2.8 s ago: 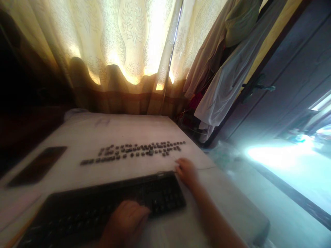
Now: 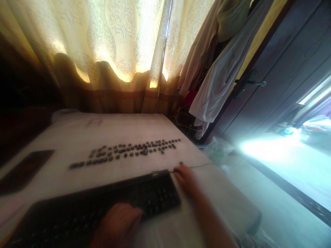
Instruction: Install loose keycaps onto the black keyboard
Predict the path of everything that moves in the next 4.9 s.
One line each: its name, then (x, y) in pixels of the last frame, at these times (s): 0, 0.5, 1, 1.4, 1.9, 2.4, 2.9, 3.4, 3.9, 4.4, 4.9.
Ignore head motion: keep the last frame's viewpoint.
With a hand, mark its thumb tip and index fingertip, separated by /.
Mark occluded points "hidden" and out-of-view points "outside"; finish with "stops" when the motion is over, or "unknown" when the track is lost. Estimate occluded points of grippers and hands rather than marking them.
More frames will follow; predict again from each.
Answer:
left hand: (135, 217)/(141, 215) (138, 222)/(145, 217) (147, 234)/(155, 227) (147, 234)/(155, 229) (148, 236)/(156, 229) (149, 235)/(156, 229) (151, 235)/(156, 230) (148, 233)/(156, 228) stops

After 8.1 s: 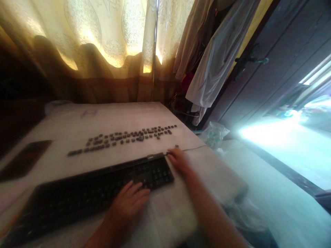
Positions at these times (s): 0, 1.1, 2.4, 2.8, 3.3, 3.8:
left hand: (139, 203)/(148, 200) (141, 204)/(149, 200) (119, 186)/(122, 182) stops
right hand: (169, 155)/(165, 152) (169, 155)/(167, 153) (170, 155)/(167, 154) (170, 154)/(167, 152) (177, 152)/(179, 149) (181, 151)/(180, 150)

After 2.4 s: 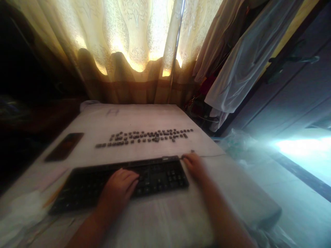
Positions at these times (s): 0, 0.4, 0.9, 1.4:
right hand: (185, 159)/(181, 157) (185, 157)/(182, 155) (193, 157)/(195, 154) (197, 156)/(196, 155)

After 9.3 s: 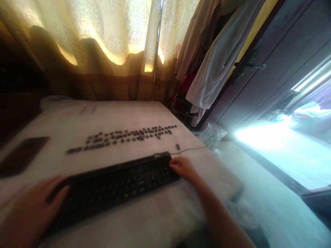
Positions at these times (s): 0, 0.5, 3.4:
black keyboard: (106, 189) (118, 186) (132, 190)
left hand: (63, 188)/(65, 179) (63, 189)/(67, 180) (77, 159)/(79, 154)
right hand: (171, 166)/(168, 167) (172, 165)/(169, 168) (171, 147)/(175, 147)

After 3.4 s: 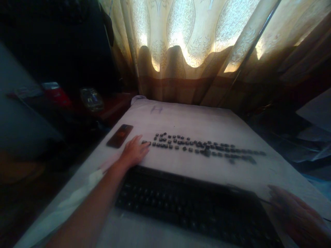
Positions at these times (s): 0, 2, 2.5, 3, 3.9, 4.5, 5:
left hand: (148, 149)/(148, 144) (149, 149)/(150, 144) (153, 150)/(154, 145) (156, 151)/(156, 146) (166, 152)/(166, 147) (170, 154)/(171, 148) (146, 148)/(145, 142)
right hand: (266, 189)/(273, 191) (269, 189)/(272, 190) (266, 189)/(268, 188) (265, 186)/(263, 187) stops

